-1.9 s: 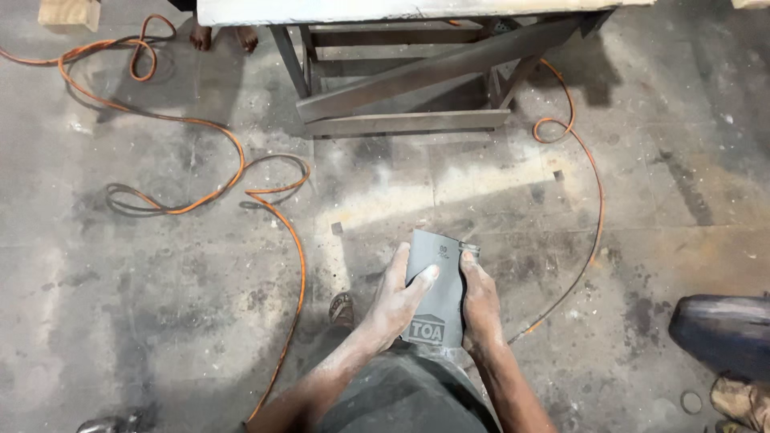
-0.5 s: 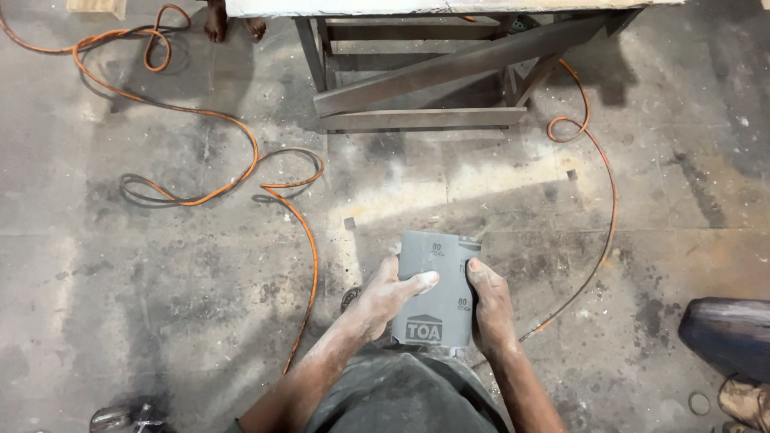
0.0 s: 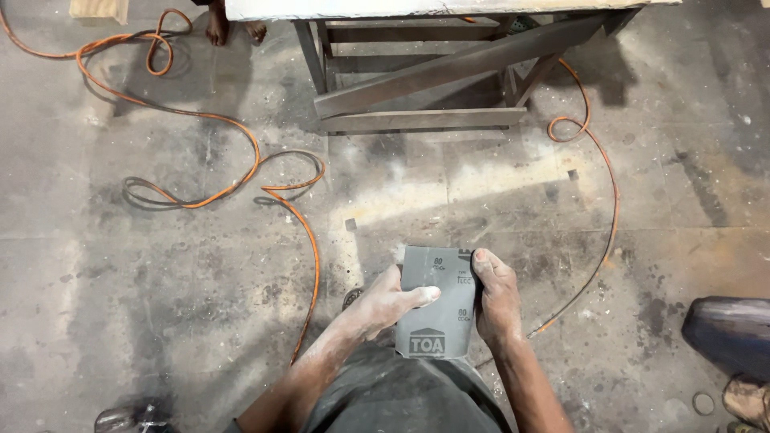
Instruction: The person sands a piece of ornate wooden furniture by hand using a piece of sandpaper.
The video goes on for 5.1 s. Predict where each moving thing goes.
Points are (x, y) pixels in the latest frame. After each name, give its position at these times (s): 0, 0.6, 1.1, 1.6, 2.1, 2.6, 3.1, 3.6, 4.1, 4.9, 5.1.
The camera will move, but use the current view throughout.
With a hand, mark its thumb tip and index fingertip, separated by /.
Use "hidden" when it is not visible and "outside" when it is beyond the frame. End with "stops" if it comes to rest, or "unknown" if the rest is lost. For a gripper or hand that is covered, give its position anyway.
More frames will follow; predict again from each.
sandpaper sheet: (437, 302) (432, 295) (424, 275) (419, 257) (413, 258) (426, 272) (430, 286) (427, 284) (425, 270) (417, 247) (416, 257)
left hand: (435, 293)/(441, 278) (428, 272)/(436, 274) (413, 250)/(417, 261) (410, 236)/(415, 240) (411, 251)/(418, 245) (428, 267)/(431, 259) (431, 269)/(434, 260) (421, 262)/(427, 262) (419, 254)/(422, 256) (412, 234)/(413, 241) (408, 244)/(412, 232)
right hand: (479, 250)/(459, 258) (478, 255)/(456, 263) (454, 271)/(437, 276) (449, 263)/(440, 280) (447, 274)/(437, 290) (459, 243)/(445, 253) (464, 238)/(445, 247) (463, 246)/(440, 256) (455, 270)/(449, 288) (457, 269)/(457, 287) (463, 268)/(454, 291)

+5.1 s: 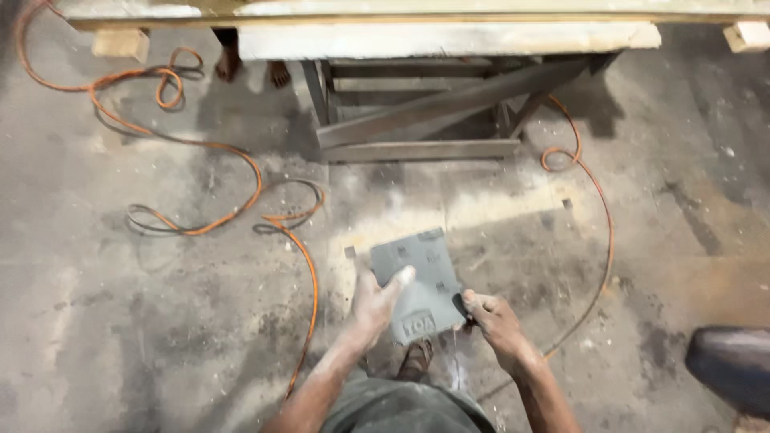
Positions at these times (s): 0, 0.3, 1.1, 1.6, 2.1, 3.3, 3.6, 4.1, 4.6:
sandpaper sheet: (419, 285) (441, 309) (440, 337) (430, 385) (438, 410) (408, 399) (432, 402) (429, 415) (461, 422)
left hand: (411, 274)/(415, 261) (432, 296)/(432, 282) (439, 323)/(441, 301) (431, 362)/(417, 359) (416, 431)/(407, 414) (335, 399)/(330, 382) (407, 419)/(393, 404) (380, 422)/(374, 415) (431, 428)/(425, 411)
right hand: (466, 295)/(457, 318) (469, 279)/(456, 291) (441, 316)/(453, 318) (431, 370)/(446, 362) (457, 418)/(461, 410) (566, 412)/(538, 375) (449, 420)/(443, 376) outside/(480, 403) (497, 431)/(487, 426)

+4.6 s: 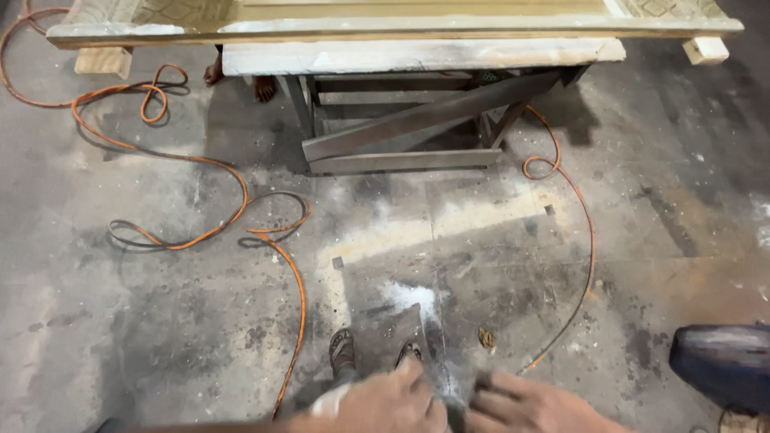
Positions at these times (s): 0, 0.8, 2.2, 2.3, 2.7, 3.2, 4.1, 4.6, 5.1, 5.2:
sandpaper sheet: (455, 419) (446, 292) (438, 301) (432, 296) (435, 300) (424, 292) (429, 277) (429, 264) (423, 301) (427, 302)
left hand: (425, 427)/(418, 411) (414, 284)/(414, 293) (393, 262)/(389, 277) (392, 255)/(391, 271) (398, 258)/(406, 269) (387, 249)/(394, 263) (391, 263)/(388, 248) (395, 265)/(396, 247) (392, 262)/(395, 261) (393, 264)/(396, 263)
right hand: (491, 424)/(480, 420) (490, 272)/(489, 269) (503, 253)/(491, 232) (500, 247)/(476, 257) (484, 268)/(484, 274) (478, 275)/(471, 239) (451, 287)/(452, 272) (459, 283)/(465, 266) (458, 275)/(459, 261) (460, 271)/(457, 271)

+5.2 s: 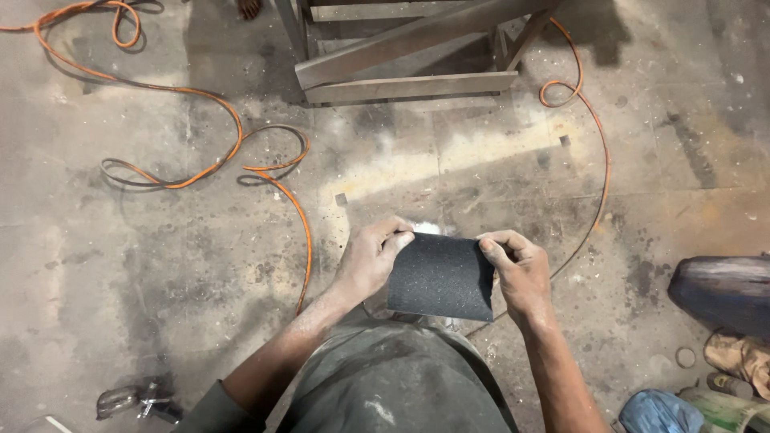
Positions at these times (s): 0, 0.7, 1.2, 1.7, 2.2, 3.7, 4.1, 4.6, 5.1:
sandpaper sheet: (442, 277) (448, 266) (446, 319) (456, 305) (524, 244) outside outside (471, 4) (475, 13)
dark sandpaper piece: hidden hidden hidden hidden (572, 212) outside outside outside outside
left hand: (406, 235)/(409, 232) (429, 278)/(420, 274) (449, 279)/(449, 266) (464, 254)/(459, 252) (465, 195)/(460, 190) outside outside outside outside
right hand: (482, 243)/(477, 240) (471, 258)/(497, 257) (460, 292)/(457, 276) (478, 249)/(475, 250) (527, 207)/(530, 217) outside (509, 1)/outside (478, 14)/(462, 13) (499, 2)/outside

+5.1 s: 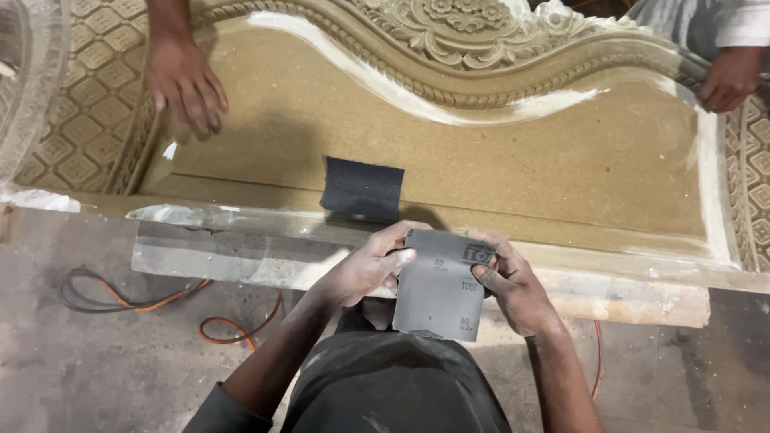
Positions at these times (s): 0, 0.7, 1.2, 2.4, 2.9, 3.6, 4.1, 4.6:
sandpaper sheet: (442, 285) (440, 277) (447, 244) (460, 255) (460, 262) (448, 258) (439, 258) (456, 277)
left hand: (415, 255)/(431, 236) (418, 273)/(432, 253) (425, 255)/(409, 210) (453, 246)/(456, 236) (450, 251)/(454, 242) (441, 248)/(442, 241) (431, 246)/(431, 238) (445, 267)/(443, 261)
right hand: (475, 271)/(471, 238) (477, 267)/(467, 241) (494, 240)/(473, 230) (482, 257)/(472, 245) (483, 257)/(471, 249) (477, 253)/(458, 253) (447, 281)/(445, 294) (477, 259)/(459, 258)

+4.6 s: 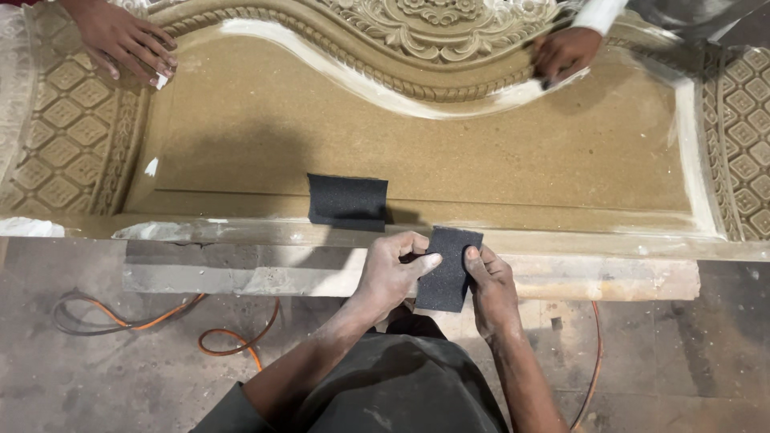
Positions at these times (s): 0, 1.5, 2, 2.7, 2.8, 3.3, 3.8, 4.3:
sandpaper sheet: (449, 268) (446, 274) (441, 269) (436, 240) (441, 236) (432, 235) (429, 267) (440, 293)
left hand: (437, 258)/(435, 253) (435, 239)/(433, 251) (429, 232)/(425, 251) (432, 247)/(431, 246) (433, 250)/(429, 253) (429, 266)/(429, 268) (422, 253)/(425, 248) (434, 264)/(433, 245)
right hand: (469, 248)/(450, 249) (462, 243)/(463, 259) (466, 248)/(462, 258) (449, 266)/(451, 281) (457, 262)/(457, 277) (458, 260)/(457, 279) (461, 258)/(458, 268) (453, 251)/(455, 270)

